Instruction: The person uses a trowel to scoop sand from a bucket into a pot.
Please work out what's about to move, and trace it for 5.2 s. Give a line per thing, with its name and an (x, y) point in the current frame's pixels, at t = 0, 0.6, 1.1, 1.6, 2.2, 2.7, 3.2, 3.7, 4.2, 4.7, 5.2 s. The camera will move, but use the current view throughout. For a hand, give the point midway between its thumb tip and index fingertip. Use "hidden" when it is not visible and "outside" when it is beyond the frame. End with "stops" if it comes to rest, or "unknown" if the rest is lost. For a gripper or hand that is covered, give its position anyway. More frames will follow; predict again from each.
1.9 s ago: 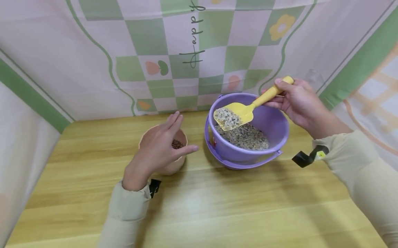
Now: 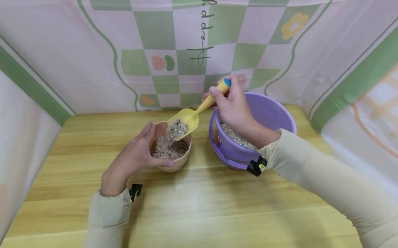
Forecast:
yellow toy trowel: (197, 113) (191, 116) (198, 112) (226, 95) (261, 89) (276, 94) (277, 100) (280, 107) (278, 112) (279, 111) (276, 117)
right hand: (222, 86) (206, 100) (218, 93) (260, 72) (305, 67) (320, 73) (316, 81) (310, 87) (297, 90) (293, 91) (290, 95)

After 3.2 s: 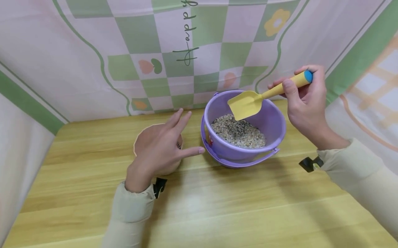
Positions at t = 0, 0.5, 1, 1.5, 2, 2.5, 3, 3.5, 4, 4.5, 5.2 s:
yellow toy trowel: (262, 97) (266, 104) (266, 108) (266, 108) (264, 113) (262, 119) (260, 121) (259, 122) (257, 124) (254, 124) (253, 123)
left hand: (205, 130) (225, 128) (233, 128) stops
right hand: (298, 76) (294, 82) (282, 86) (278, 87) (277, 91) (276, 95) stops

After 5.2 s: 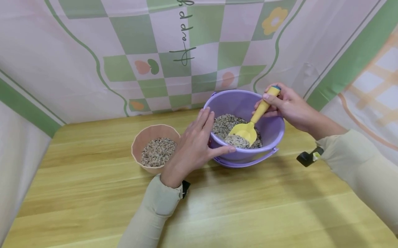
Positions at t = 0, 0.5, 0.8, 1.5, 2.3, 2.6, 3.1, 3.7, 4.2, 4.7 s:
yellow toy trowel: (252, 123) (251, 123) (251, 120) (250, 119) (256, 112) (257, 110) (254, 106) (247, 102) (229, 103) (208, 108)
right hand: (271, 95) (271, 94) (272, 93) (274, 92) (283, 86) (285, 84) (284, 80) (277, 75) (258, 74) (234, 77)

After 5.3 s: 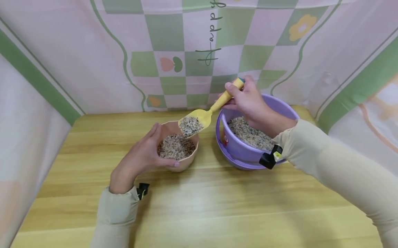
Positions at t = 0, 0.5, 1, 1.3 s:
yellow toy trowel: (210, 112) (201, 111) (198, 109) (206, 104)
right hand: (238, 84) (223, 82) (219, 84) (227, 78)

